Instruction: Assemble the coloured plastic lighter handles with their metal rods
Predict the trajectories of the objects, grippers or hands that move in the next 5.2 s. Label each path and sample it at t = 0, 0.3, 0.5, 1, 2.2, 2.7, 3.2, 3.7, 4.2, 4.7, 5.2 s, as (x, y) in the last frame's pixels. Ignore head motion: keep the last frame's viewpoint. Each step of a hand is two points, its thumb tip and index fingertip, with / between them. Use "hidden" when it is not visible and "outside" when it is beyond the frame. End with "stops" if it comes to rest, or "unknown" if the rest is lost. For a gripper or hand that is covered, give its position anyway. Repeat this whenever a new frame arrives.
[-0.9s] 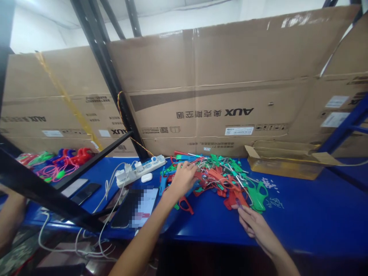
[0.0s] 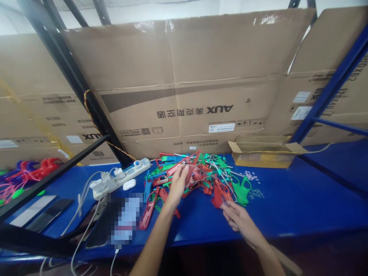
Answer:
black-ended metal rod with wires: hidden hidden hidden hidden hidden hidden hidden (190, 168) (185, 164) (174, 160) (174, 160)
red plastic lighter handle: hidden hidden hidden (214, 193) (208, 204) stops
left hand: (189, 165)/(191, 168) (192, 167)/(193, 167) (192, 162)/(192, 160) (175, 160)/(171, 154) (186, 168)/(186, 167) (182, 164)/(185, 165) (196, 177)/(198, 172) (191, 173)/(196, 163) (184, 166)/(187, 163) (172, 165)/(174, 162) (172, 164)/(175, 161)
right hand: (222, 204)/(224, 211) (215, 187)/(218, 181) (201, 168)/(203, 166) (204, 161)/(201, 155) (199, 180)/(200, 181) (194, 167)/(191, 168) (198, 161)/(198, 168) (195, 170)/(197, 177) (198, 163)/(197, 166) unknown

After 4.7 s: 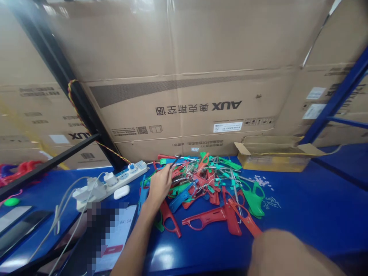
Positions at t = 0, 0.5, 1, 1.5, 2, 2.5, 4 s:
black-ended metal rod with wires: (174, 163) (175, 163) (181, 165) (196, 173) (223, 158) (227, 151) (221, 160)
silver metal tube with green tip: hidden hidden hidden hidden hidden (192, 168) (196, 179)
left hand: (172, 168)/(174, 166) (173, 167)/(176, 164) (178, 169)/(181, 164) (188, 175)/(189, 162) (200, 163)/(196, 158) (196, 167)/(192, 164) (208, 180)/(208, 187)

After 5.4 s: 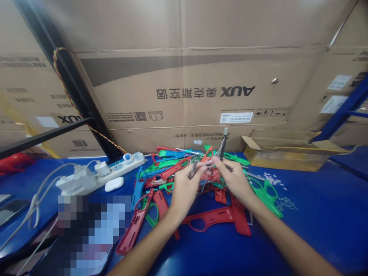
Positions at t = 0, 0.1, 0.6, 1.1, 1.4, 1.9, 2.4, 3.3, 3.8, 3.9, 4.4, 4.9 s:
black-ended metal rod with wires: (223, 148) (223, 149) (222, 153) (221, 152) (221, 153) (224, 152) stops
silver metal tube with green tip: (193, 169) (192, 169) (197, 174) (195, 172) (196, 172) (199, 177) (198, 176) (196, 177) (196, 176) (195, 175) (193, 177) (196, 178)
left hand: (206, 166)/(210, 167) (204, 165)/(208, 167) (206, 169)/(210, 174) (205, 165)/(210, 171) (208, 165)/(210, 178) (209, 173)/(214, 172) (207, 171)/(209, 183) (207, 170)/(211, 167) (208, 169)/(208, 165) (207, 166)/(209, 165) (202, 160)/(207, 167) (210, 168)/(208, 170)
right hand: (212, 158)/(208, 167) (211, 159)/(208, 165) (213, 158)/(212, 168) (213, 160)/(214, 166) (215, 158)/(216, 166) (214, 158)/(214, 165) (214, 158)/(211, 166) (218, 155)/(209, 159) (219, 155)/(211, 160) (219, 155)/(212, 161) (220, 155)/(213, 160) (219, 155)/(215, 166)

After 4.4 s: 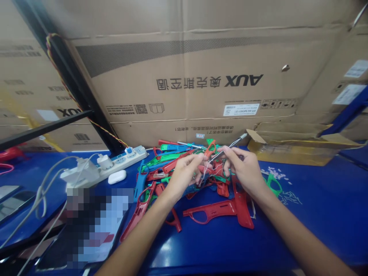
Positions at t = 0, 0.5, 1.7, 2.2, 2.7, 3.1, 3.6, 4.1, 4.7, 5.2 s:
black-ended metal rod with wires: (228, 149) (228, 147) (223, 149) (217, 146) (222, 143) (205, 159) (192, 174) (208, 163) (218, 144) (216, 160)
silver metal tube with green tip: (194, 170) (198, 171) hidden hidden hidden (180, 163) (181, 173) (202, 162) (182, 152) (190, 156)
left hand: (205, 153)/(209, 160) (212, 161)/(210, 164) (218, 166)/(213, 178) (214, 162)/(212, 172) (213, 162)/(214, 162) (159, 135)/(179, 147) (157, 134)/(165, 140) (199, 148)/(209, 159) (184, 157)/(185, 161) (190, 163)/(194, 161)
right hand: (223, 147)/(216, 153) (222, 148)/(218, 159) (216, 153)/(216, 168) (211, 160)/(207, 164) (216, 153)/(214, 164) (204, 172)/(208, 187) (192, 189)/(189, 199) (205, 169)/(198, 179) (215, 154)/(211, 164) (217, 168)/(220, 181)

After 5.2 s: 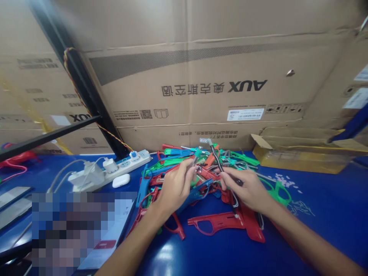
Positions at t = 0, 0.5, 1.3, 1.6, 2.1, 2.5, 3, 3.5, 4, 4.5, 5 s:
black-ended metal rod with wires: (220, 166) (207, 185) (214, 178) (216, 178) (218, 179) (218, 174) (230, 171) (226, 176) (227, 173) (230, 177) (230, 180)
silver metal tube with green tip: (194, 161) (170, 158) (174, 156) (176, 156) (177, 157) (192, 163) (194, 166) (192, 167) (195, 166) (200, 172) (198, 171)
left hand: (193, 168)/(197, 166) (173, 150)/(172, 158) (175, 150)/(172, 157) (176, 151)/(174, 156) (180, 152)/(176, 157) (197, 162)/(194, 163) (200, 167)/(200, 166) (200, 165)/(196, 166) (202, 165)/(197, 164) (205, 171)/(202, 170) (203, 171)/(202, 169)
right hand: (220, 174)/(224, 188) (217, 199)/(222, 214) (218, 184)/(225, 198) (219, 183)/(229, 196) (221, 182)/(219, 193) (220, 176)/(214, 173) (225, 171)/(226, 174) (221, 179)/(220, 177) (223, 175)/(218, 173) (224, 177)/(215, 174) (223, 182)/(213, 174)

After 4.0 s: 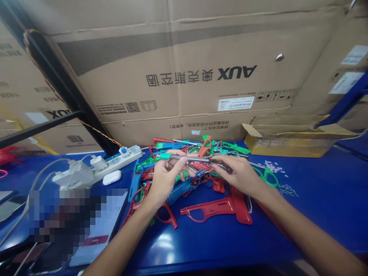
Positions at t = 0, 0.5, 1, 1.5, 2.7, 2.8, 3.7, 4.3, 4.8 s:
silver metal tube with green tip: (184, 158) (188, 163) (187, 162) (188, 161) (189, 162) (191, 168) (193, 161) (192, 162) (190, 162)
left hand: (190, 156)/(186, 156) (193, 162)/(191, 161) (192, 163)/(191, 161) (194, 161)/(194, 160) (184, 157)/(166, 140) (200, 172)/(200, 160) (190, 167)/(194, 161) stops
right hand: (213, 165)/(208, 163) (214, 167)/(205, 165) (212, 172)/(203, 165) (213, 168)/(208, 167) (211, 164)/(212, 177) (208, 169)/(211, 184) (218, 161)/(219, 159) (217, 159)/(216, 163) (216, 162)/(215, 160)

